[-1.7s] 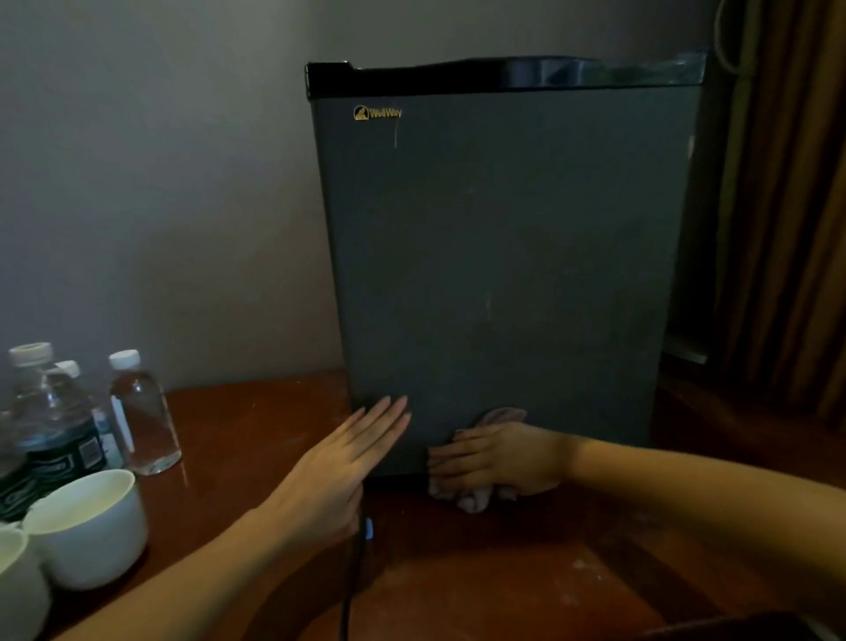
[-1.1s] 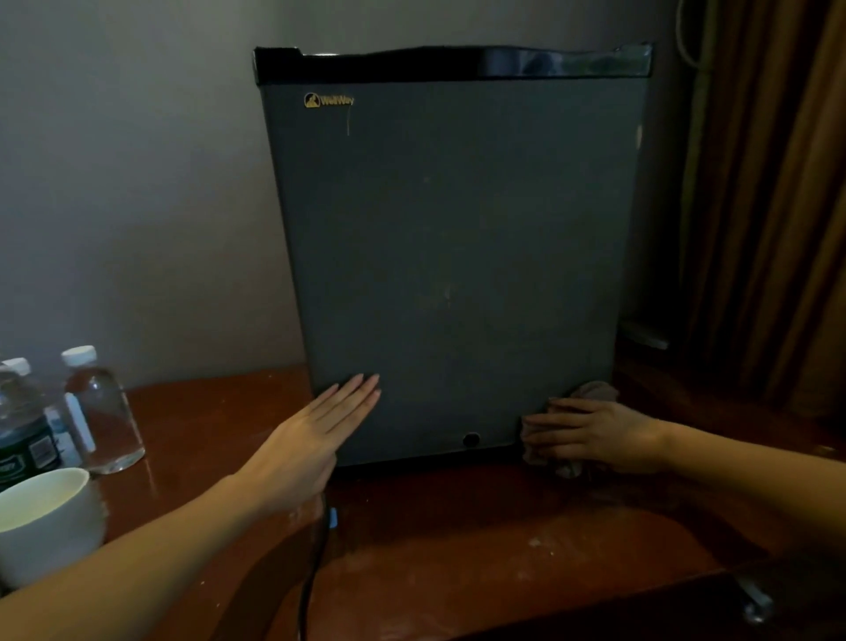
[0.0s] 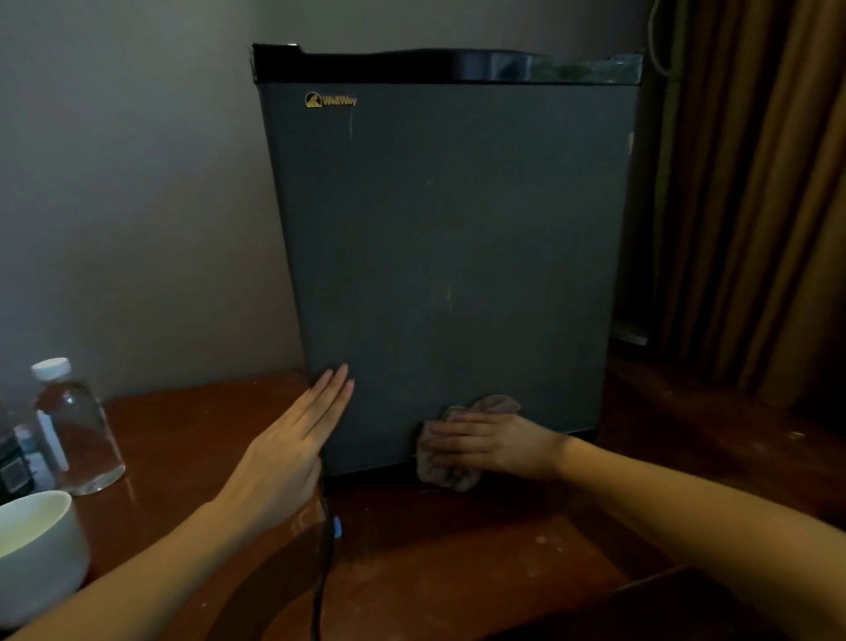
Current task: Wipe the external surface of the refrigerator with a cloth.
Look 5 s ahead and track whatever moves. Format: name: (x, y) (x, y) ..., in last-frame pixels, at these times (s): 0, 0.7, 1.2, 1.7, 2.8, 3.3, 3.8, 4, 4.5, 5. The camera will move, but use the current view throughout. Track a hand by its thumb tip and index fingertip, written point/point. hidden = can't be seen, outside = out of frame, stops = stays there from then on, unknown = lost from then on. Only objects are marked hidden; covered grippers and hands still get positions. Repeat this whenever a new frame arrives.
light grey cloth: (460, 444) (608, 404) (609, 320) (572, 216) (341, 388) (561, 321) (463, 399) (430, 406) (661, 421) (665, 422)
left hand: (304, 454)/(346, 379) (322, 455)/(349, 372) (309, 439)/(337, 360) (305, 412)/(329, 333) (277, 462)/(301, 375) (329, 422)/(361, 340) (319, 430)/(351, 350) (324, 441)/(354, 360) (402, 422)/(439, 355) (400, 413)/(437, 360)
right hand: (468, 451)/(433, 446) (633, 430)/(628, 384) (575, 330)/(620, 318) (574, 281)/(589, 212) (332, 433)/(313, 375) (569, 363)/(583, 318) (450, 441)/(474, 402) (435, 448)/(434, 416) (632, 395)/(630, 378) (591, 375)/(589, 377)

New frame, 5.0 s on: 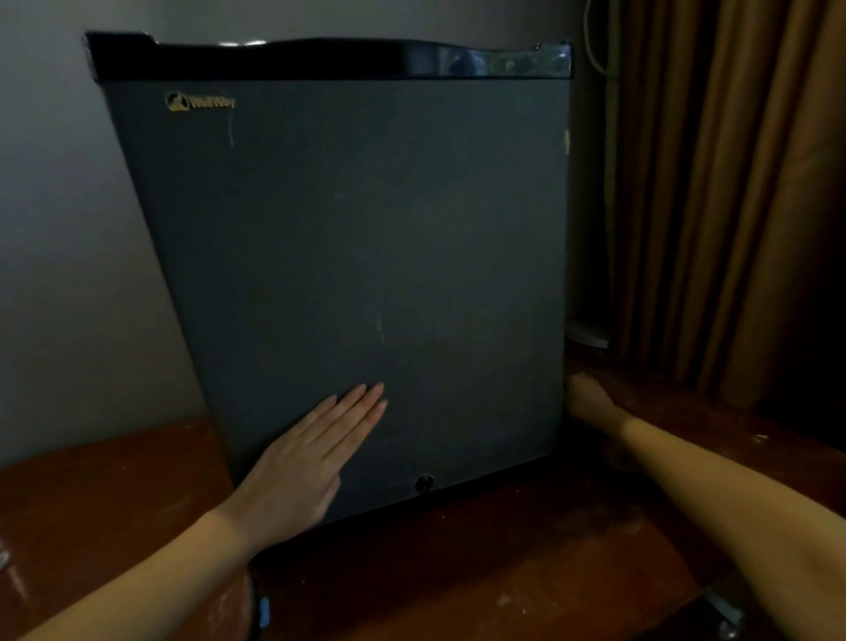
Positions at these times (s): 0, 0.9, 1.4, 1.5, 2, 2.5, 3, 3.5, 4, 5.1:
light grey cloth: (635, 449) (654, 483) stops
brown cloth: hidden (514, 119) (157, 151) (144, 176) (535, 106) (309, 137) (251, 417) (278, 436) (286, 261) (385, 416)
left hand: (335, 464)/(375, 398) (201, 360)/(215, 266) (99, 389)/(68, 275) (89, 383)/(35, 269) (193, 319)/(145, 208) (154, 316)/(128, 199) (95, 403)/(55, 286) (150, 428)/(129, 318) (195, 400)/(160, 297) (263, 398)/(248, 310)
right hand: (553, 389)/(551, 390) (471, 131)/(510, 69) (130, 189)/(99, 128) (114, 214)/(80, 162) (496, 120)/(530, 61) (245, 142)/(290, 104) (235, 453)/(193, 418) (286, 461)/(238, 449) (285, 304)/(263, 254) (380, 446)/(353, 425)

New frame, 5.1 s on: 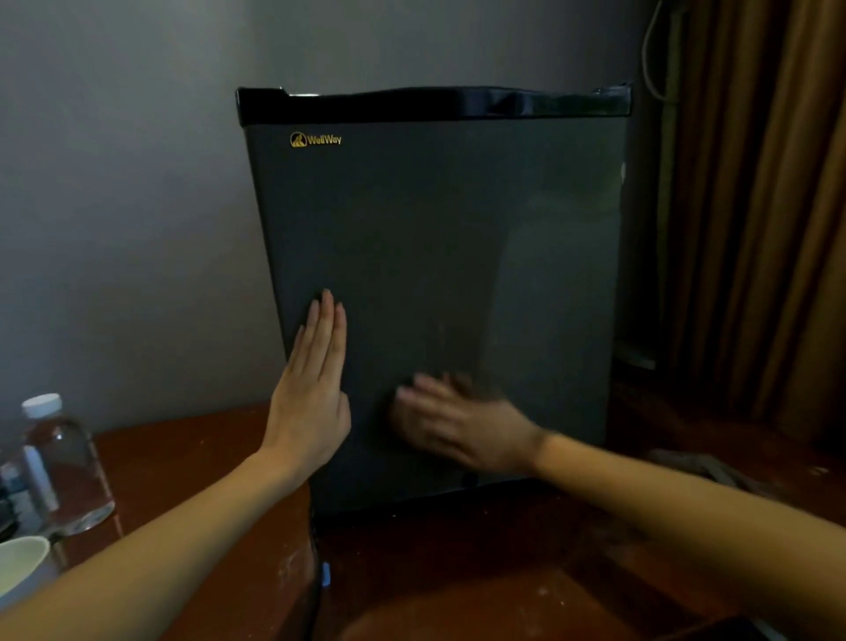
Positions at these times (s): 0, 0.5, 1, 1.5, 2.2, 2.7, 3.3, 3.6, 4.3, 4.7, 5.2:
brown cloth: (439, 412) (571, 462) (470, 478) (580, 442) (558, 191) (601, 304) (573, 415) (411, 396) (467, 316) (282, 234) (590, 132)
left hand: (336, 387)/(333, 309) (340, 391)/(338, 314) (343, 390)/(336, 314) (343, 402)/(338, 316) (338, 408)/(341, 320) (341, 408)/(343, 321) (345, 405)/(341, 318) (338, 418)/(337, 328) (318, 424)/(318, 328) (173, 431)/(165, 313) (259, 378)/(247, 270)
right hand: (433, 439)/(410, 418) (599, 469)/(545, 477) (479, 492)/(448, 479) (559, 434)/(605, 431) (515, 204)/(556, 156) (569, 300)/(617, 276) (539, 405)/(596, 400) (371, 409)/(408, 371) (422, 324)/(457, 296) (267, 264)/(257, 224) (574, 140)/(612, 85)

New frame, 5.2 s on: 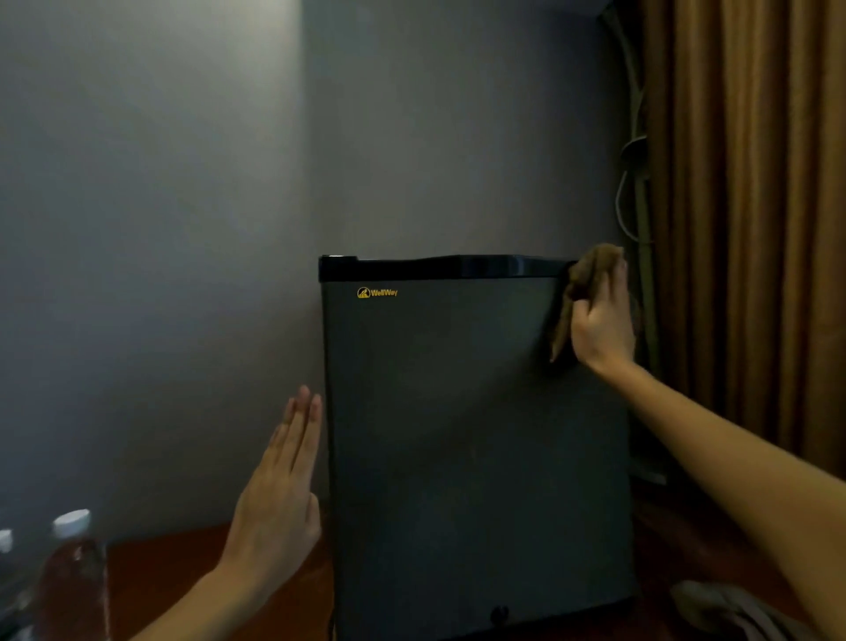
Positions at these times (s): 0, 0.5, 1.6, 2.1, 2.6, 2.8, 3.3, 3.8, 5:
brown cloth: (591, 288) (465, 288) hidden outside outside outside (601, 365) (499, 224) (502, 314)
left hand: (303, 500)/(311, 399) (388, 508)/(409, 413) (630, 545)/(637, 499) (613, 608)/(617, 546) outside/(538, 632) outside/(554, 634) (436, 314)/(437, 228) (435, 250)/(437, 211) (431, 365)/(428, 301)
right hand: (579, 294)/(605, 255) (462, 306)/(451, 258) (629, 492)/(622, 499) (607, 591)/(589, 570) outside/(507, 634) outside (605, 361)/(603, 322) (488, 245)/(486, 202) (483, 350)/(492, 303)

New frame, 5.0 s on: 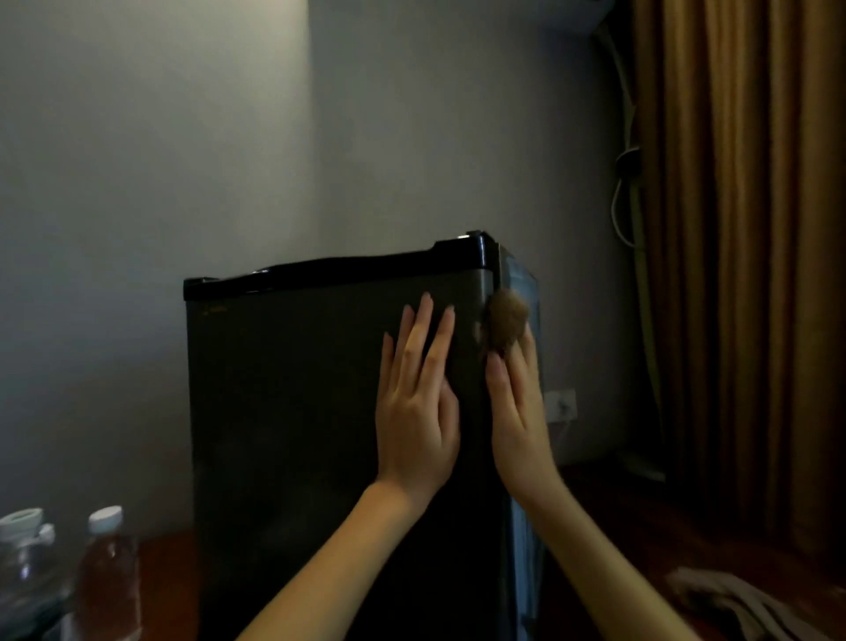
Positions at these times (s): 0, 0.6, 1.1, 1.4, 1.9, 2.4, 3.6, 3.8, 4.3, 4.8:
brown cloth: (505, 321) (510, 366) outside (512, 477) outside (602, 496) (504, 248) (504, 307) (501, 258) (508, 244)
left hand: (443, 368)/(440, 310) (450, 519)/(430, 456) (454, 595)/(431, 523) (446, 603)/(427, 521) (434, 615)/(433, 534) (468, 384)/(436, 316) (492, 261)/(471, 231) stops
right hand: (489, 353)/(496, 311) (495, 398)/(501, 355) outside (506, 505)/(513, 461) outside (583, 512)/(591, 490) (506, 268)/(506, 238) (506, 341)/(501, 304) (504, 283)/(501, 242) (511, 262)/(510, 228)

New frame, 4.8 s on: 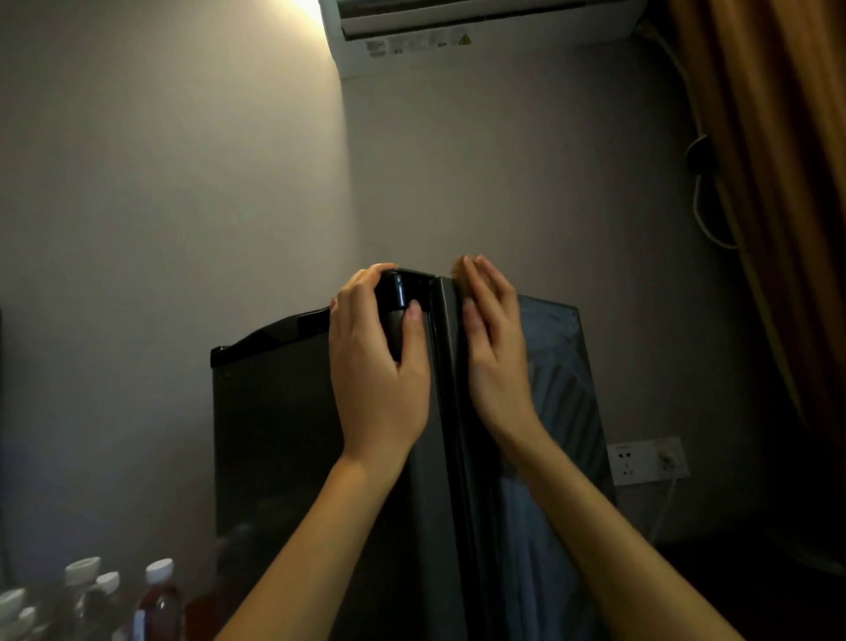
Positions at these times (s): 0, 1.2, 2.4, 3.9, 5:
brown cloth: (464, 278) (530, 300) (579, 334) (471, 489) (624, 524)
left hand: (413, 300)/(394, 268) (436, 327)/(375, 255) (430, 326)/(376, 264) (424, 500)/(382, 436) (431, 558)/(387, 491)
right hand: (467, 296)/(467, 259) (529, 313)/(531, 288) (576, 340)/(578, 322) (451, 534)/(460, 462) (622, 531)/(624, 502)

